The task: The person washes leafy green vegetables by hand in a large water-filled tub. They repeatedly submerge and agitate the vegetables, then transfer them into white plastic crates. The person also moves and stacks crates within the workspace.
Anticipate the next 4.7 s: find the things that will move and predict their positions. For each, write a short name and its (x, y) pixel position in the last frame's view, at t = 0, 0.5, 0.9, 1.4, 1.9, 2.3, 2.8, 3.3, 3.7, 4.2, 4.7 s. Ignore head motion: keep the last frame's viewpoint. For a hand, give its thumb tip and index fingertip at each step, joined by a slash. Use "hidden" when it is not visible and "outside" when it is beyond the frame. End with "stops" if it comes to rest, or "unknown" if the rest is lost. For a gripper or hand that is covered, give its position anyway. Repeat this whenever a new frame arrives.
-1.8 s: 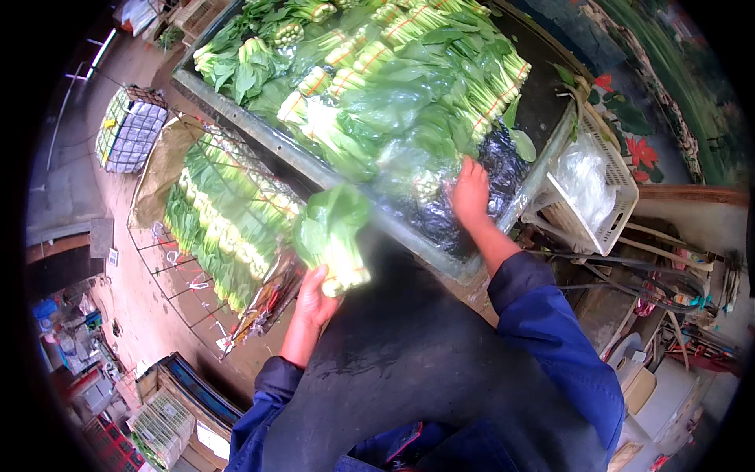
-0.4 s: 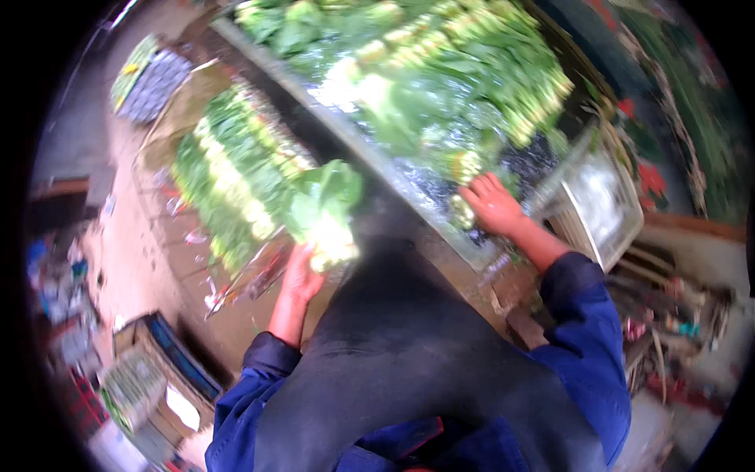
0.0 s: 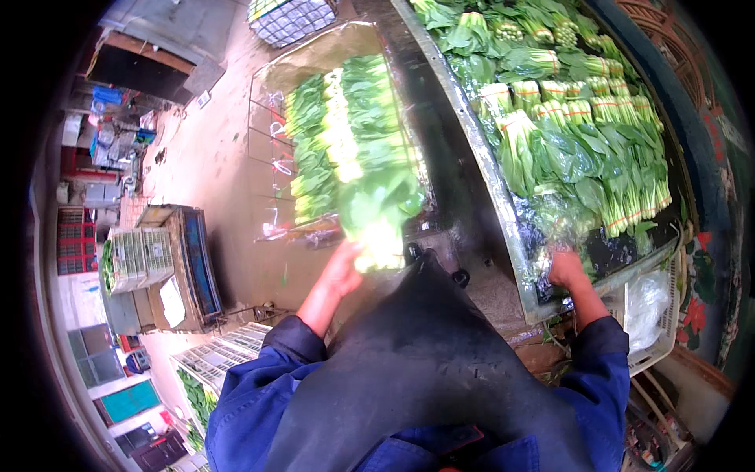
banded bok choy bundle: (379, 218) (289, 181) (297, 179) (337, 199) (332, 200) (322, 195) (299, 174) (317, 153) (316, 149) hidden hidden
banded bok choy bundle: (557, 240) (560, 221) (400, 116) (322, 144) (320, 161) (317, 161) (292, 147) hidden hidden hidden hidden
left hand: (361, 241)/(372, 226) (276, 196)/(289, 190) (291, 184)/(299, 181) (322, 213)/(329, 195) (316, 210)/(320, 200) (308, 203)/(312, 198) (278, 170)/(298, 173) (295, 177)/(306, 175) (296, 176)/(306, 172) (305, 185)/(311, 187) (321, 206)/(323, 196)
right hand: (548, 270)/(552, 251) (562, 221)/(565, 200) (390, 108)/(401, 93) (314, 148)/(319, 132) (303, 180)/(308, 162) (299, 179)/(304, 165) (294, 172)/(281, 158) (298, 165)/(302, 147) (300, 167)/(306, 153) (318, 151)/(323, 143) (551, 275)/(573, 261)

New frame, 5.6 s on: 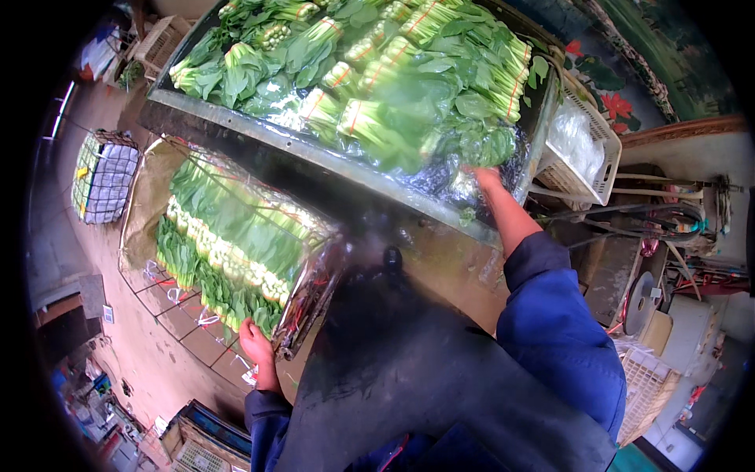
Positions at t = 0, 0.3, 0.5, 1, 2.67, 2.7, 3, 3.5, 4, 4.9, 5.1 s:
banded bok choy bundle: (477, 165) (464, 174) (456, 172) (230, 291) (210, 275) (210, 275) hidden hidden hidden hidden hidden
banded bok choy bundle: (490, 145) (490, 145) (490, 145) hidden hidden hidden hidden (489, 145) (464, 159) (198, 253) (226, 307)
left hand: (251, 325)/(250, 320) (251, 323)/(250, 318) (259, 315)/(252, 306) (258, 324)/(213, 309) (221, 339)/(219, 336) (219, 342)/(217, 339) (195, 363)/(192, 360) (180, 305)/(168, 295) (231, 278)/(217, 261) (209, 274)/(204, 224) (223, 305)/(227, 275)
right hand: (460, 170)/(469, 172) (461, 163)/(453, 170) (467, 153)/(448, 164) (243, 253)/(257, 268) (206, 296)/(202, 279) (205, 297)/(201, 279) (207, 296)/(198, 284) (471, 161)/(491, 153) (478, 143)/(473, 146) (210, 277)/(211, 207) (236, 276)/(242, 234)

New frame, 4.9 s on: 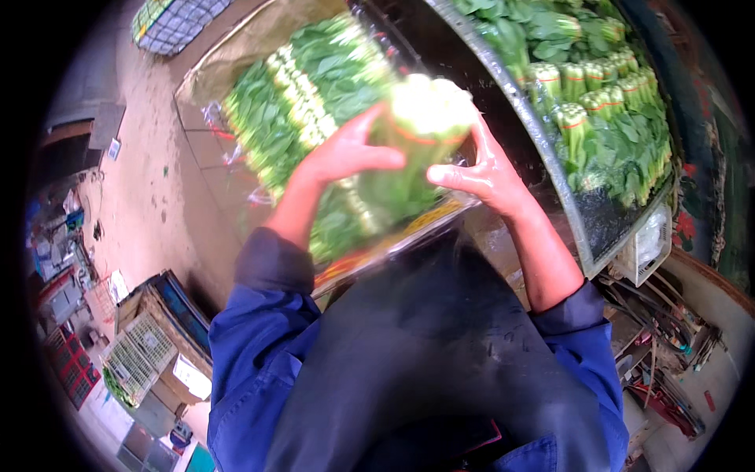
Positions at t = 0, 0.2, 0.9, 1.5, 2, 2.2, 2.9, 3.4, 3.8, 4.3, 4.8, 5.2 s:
banded bok choy bundle: (415, 136) (330, 201) (346, 238) hidden hidden hidden hidden hidden hidden hidden hidden hidden
banded bok choy bundle: hidden hidden hidden (609, 192) (606, 197) (606, 207) (443, 160) (419, 189) (422, 194) (422, 194) (422, 194) hidden
single loose bok choy plant: hidden hidden hidden hidden hidden hidden hidden hidden (385, 138) (385, 138) (382, 128) (376, 118)
left hand: (403, 166)/(407, 103) (331, 199)/(340, 165) (350, 235)/(354, 207) (406, 209)/(405, 175) (415, 216)/(418, 182) (423, 219)/(427, 184) (408, 191)/(403, 154) (410, 229)/(406, 193) (405, 217)/(398, 191) (398, 168)/(394, 163) (382, 147)/(378, 147) (375, 141)/(375, 131)
right hand: (433, 177)/(452, 98) (418, 184)/(428, 140) (591, 210)/(596, 208) (585, 199)/(586, 189) (579, 200)/(575, 198) (589, 198)/(576, 193) (414, 226)/(434, 203) (466, 252)/(480, 225) (520, 239)/(530, 217) (541, 253)/(548, 234) (527, 252)/(534, 232) (436, 202)/(447, 162)

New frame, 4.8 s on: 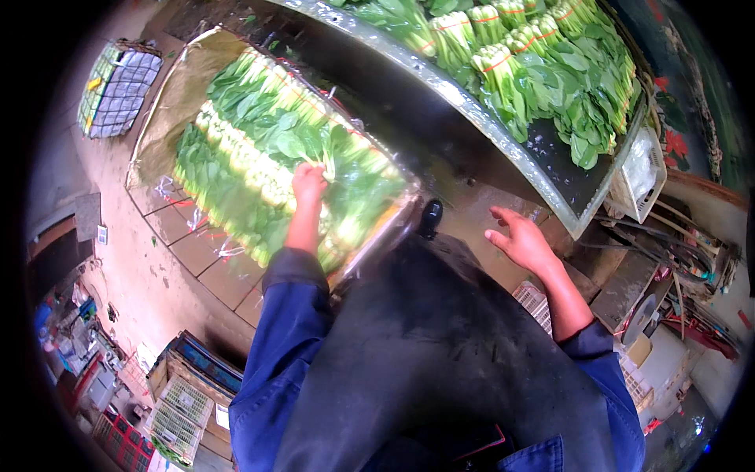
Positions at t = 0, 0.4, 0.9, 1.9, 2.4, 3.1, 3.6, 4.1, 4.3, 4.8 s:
single loose bok choy plant: (307, 151) (258, 166) (250, 215) (534, 206) (565, 143) hidden hidden hidden hidden hidden
banded bok choy bundle: (501, 83) (501, 83) (501, 83) (501, 83) (490, 80) (534, 104) (540, 114) (537, 122) stops
left hand: (321, 165)/(317, 167) (283, 178)/(284, 166) (285, 205)/(280, 197) (482, 166)/(479, 156) (474, 78)/(459, 54) (532, 107)/(506, 70) (531, 112)/(519, 80) (518, 103)/(509, 87) (515, 102)/(508, 87) (501, 106)/(501, 85)
right hand: (490, 233)/(495, 209) (350, 223)/(348, 177) (341, 219)/(349, 212) (511, 210)/(516, 195) (533, 150)/(537, 141) (535, 114)/(546, 80) (541, 116)/(543, 85) (535, 117)/(535, 87) (534, 116)/(532, 88) (526, 114)/(528, 87)

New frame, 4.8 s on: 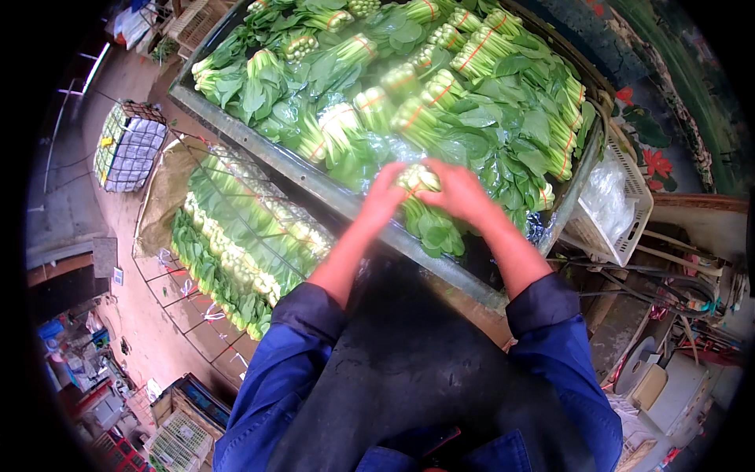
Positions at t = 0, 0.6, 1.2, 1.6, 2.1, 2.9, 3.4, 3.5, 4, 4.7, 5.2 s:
banded bok choy bundle: (427, 204) (425, 190) (425, 190) (425, 190) (425, 190) (422, 189) (427, 195) (434, 197) (456, 185) (427, 311) (407, 318)
left hand: (401, 190)/(403, 166) (405, 191)/(403, 185) (408, 194)/(406, 191) (409, 196)/(406, 194) (408, 194)/(406, 191) (406, 186)/(404, 170) (415, 198)/(408, 167) (421, 200)/(412, 166) (449, 219)/(425, 137) (425, 302)/(435, 236) (398, 303)/(399, 274)
right hand: (422, 195)/(426, 163) (426, 206)/(431, 197) (426, 210)/(434, 209) (421, 201)/(428, 201) (424, 206)/(429, 199) (422, 199)/(433, 185) (427, 203)/(440, 158) (432, 206)/(445, 159) (444, 203)/(479, 155) (434, 315)/(470, 260) (409, 308)/(413, 294)

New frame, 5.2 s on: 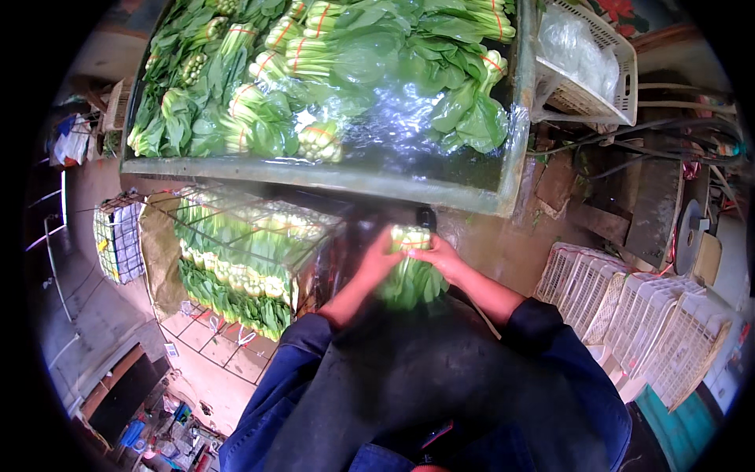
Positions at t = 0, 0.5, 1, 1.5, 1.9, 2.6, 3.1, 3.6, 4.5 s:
banded bok choy bundle: (412, 262) (415, 234) (351, 280) (216, 363) (288, 324) (291, 327) hidden hidden hidden
banded bok choy bundle: (321, 139) (321, 139) (321, 139) (321, 139) (321, 139) (355, 120) (403, 118) (397, 133) (249, 265)
left hand: (401, 250)/(391, 220) (407, 209)/(400, 193) (354, 280)/(331, 240) (212, 359)/(210, 309) (286, 308)/(273, 290) (276, 308)/(252, 296) (275, 312)/(250, 302) (279, 309)/(251, 297) (258, 286)/(254, 260)
right hand: (409, 250)/(411, 234) (414, 209)/(423, 197) (362, 283)/(373, 222) (240, 356)/(225, 302) (275, 307)/(280, 274) (346, 107)/(355, 119) (406, 126)/(411, 123) (391, 125)/(389, 127) (231, 304)/(258, 291)

